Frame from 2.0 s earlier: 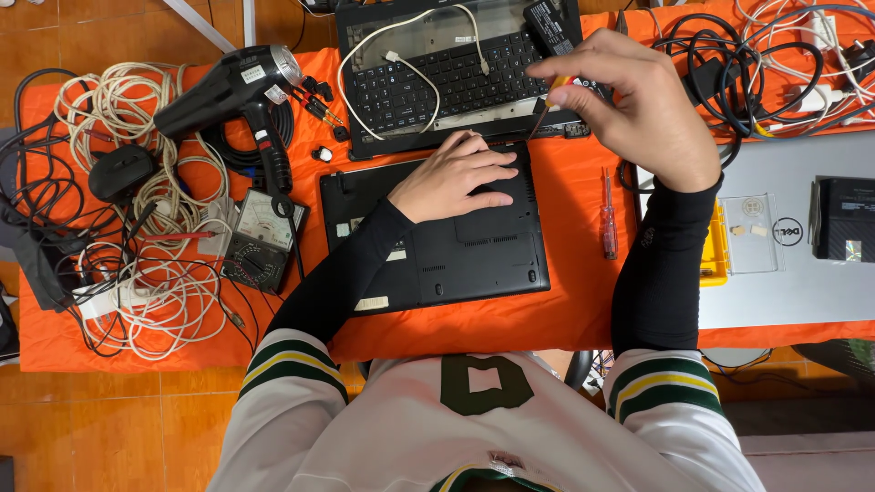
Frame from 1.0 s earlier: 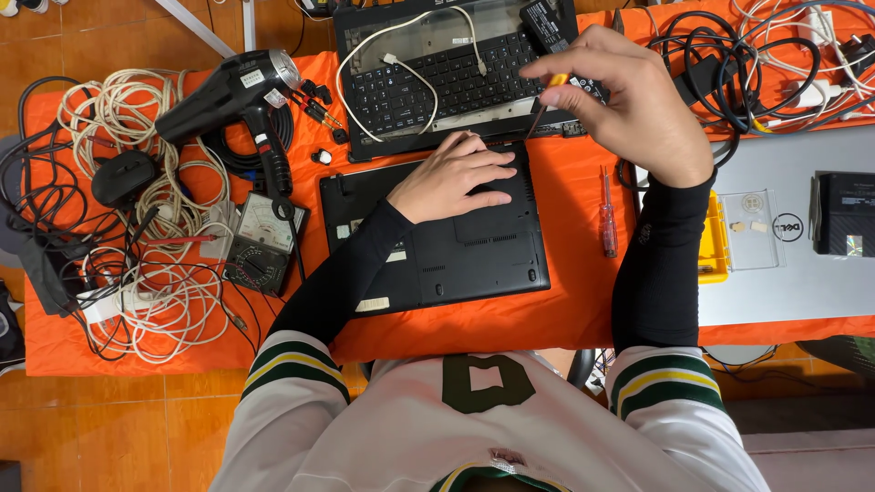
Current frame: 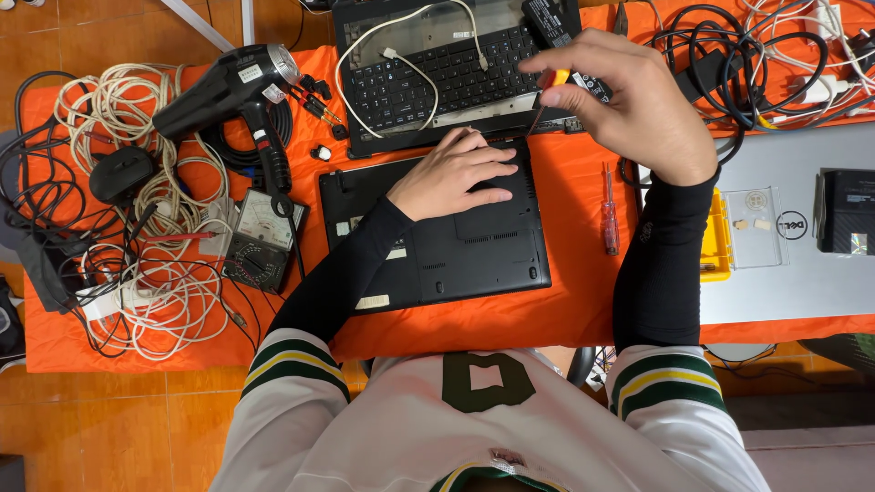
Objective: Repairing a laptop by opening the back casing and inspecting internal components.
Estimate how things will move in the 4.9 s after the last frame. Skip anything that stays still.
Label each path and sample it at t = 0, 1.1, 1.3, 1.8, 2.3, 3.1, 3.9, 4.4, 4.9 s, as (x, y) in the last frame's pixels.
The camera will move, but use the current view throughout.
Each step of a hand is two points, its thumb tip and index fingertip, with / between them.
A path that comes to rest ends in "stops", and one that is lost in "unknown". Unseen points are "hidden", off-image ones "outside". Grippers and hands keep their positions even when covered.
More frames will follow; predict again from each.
right hand: (538, 103)/(533, 69) (558, 88)/(545, 49) (535, 103)/(532, 66) (549, 105)/(556, 80) (555, 100)/(557, 97) (545, 103)/(555, 87) (538, 108)/(530, 80) (539, 109)/(533, 79) (530, 112)/(526, 74)

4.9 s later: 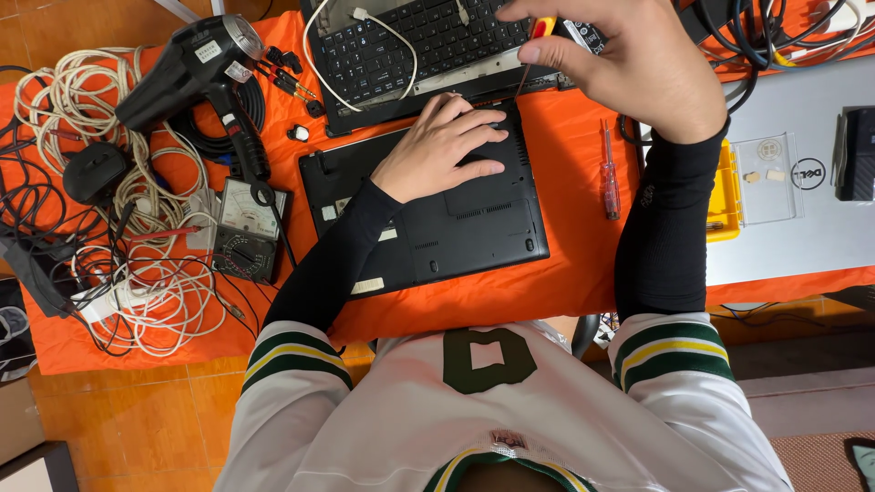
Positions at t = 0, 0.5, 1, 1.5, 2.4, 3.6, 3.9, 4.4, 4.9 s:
right hand: (518, 58)/(510, 11) (529, 48)/(518, 26) (532, 45)/(519, 19) (535, 40)/(518, 18) (531, 45)/(516, 16) (524, 53)/(518, 17) (528, 40)/(512, 12) (527, 43)/(515, 11) (518, 66)/(503, 31)

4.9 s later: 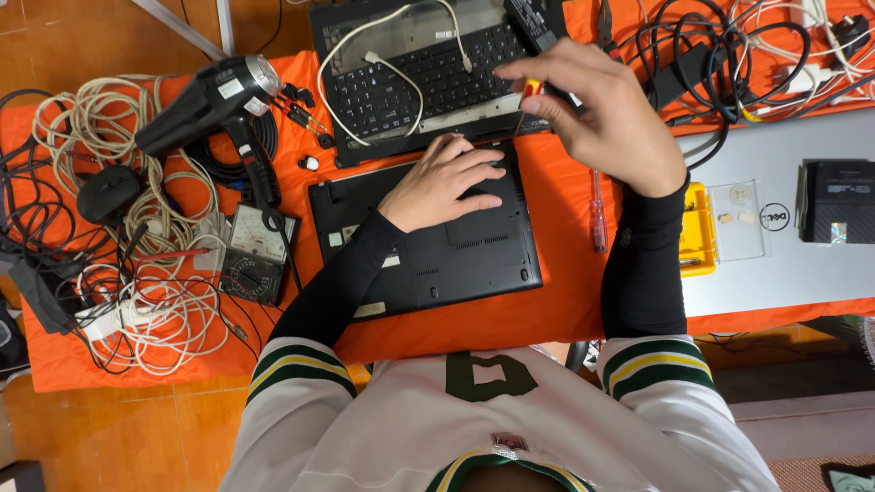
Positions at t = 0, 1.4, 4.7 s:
yellow and red handled screwdriver: (526, 102) (515, 113) (514, 127)
right hand: (519, 109)/(507, 79) (505, 123)/(495, 87) (681, 169)/(676, 179)

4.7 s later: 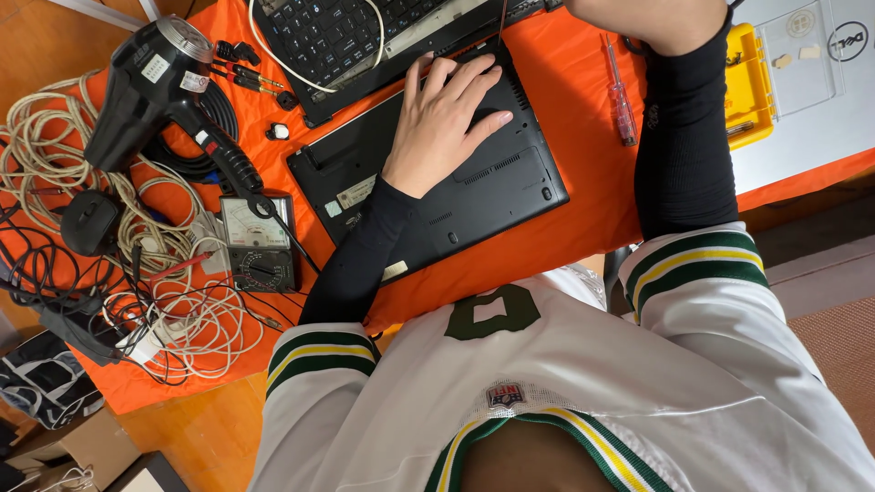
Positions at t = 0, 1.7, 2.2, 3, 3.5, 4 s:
yellow and red handled screwdriver: (503, 16) hidden (753, 75) (820, 108) (812, 105) (798, 105)
left hand: (506, 117)/(491, 73) (487, 114)/(476, 84) (465, 119)/(461, 98) (364, 152)/(355, 132) (404, 176)/(388, 159) (418, 192)/(403, 150)

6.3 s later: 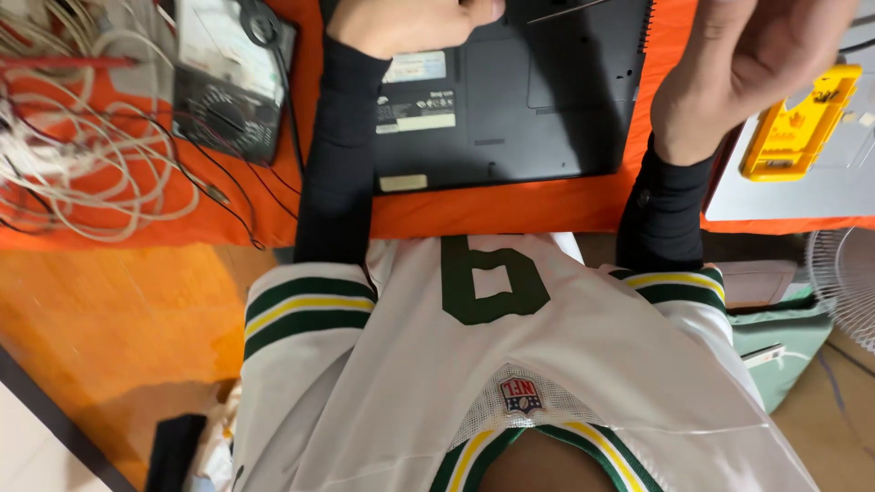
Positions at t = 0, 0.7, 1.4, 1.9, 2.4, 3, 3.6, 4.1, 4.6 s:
yellow and red handled screwdriver: (574, 10) (567, 0) (585, 19) (613, 37) (619, 45) (614, 34) (609, 38) (619, 48) (625, 53)
left hand: (492, 0)/(477, 19) (491, 6)/outside (513, 16)/outside (520, 31)/(530, 15) (526, 42)/(533, 24) stops
right hand: outside outside (575, 30)/outside (611, 38)/outside (618, 45)/outside (613, 28)/outside (612, 34)/(658, 8) (628, 49)/(677, 8) (637, 53)/(689, 15)

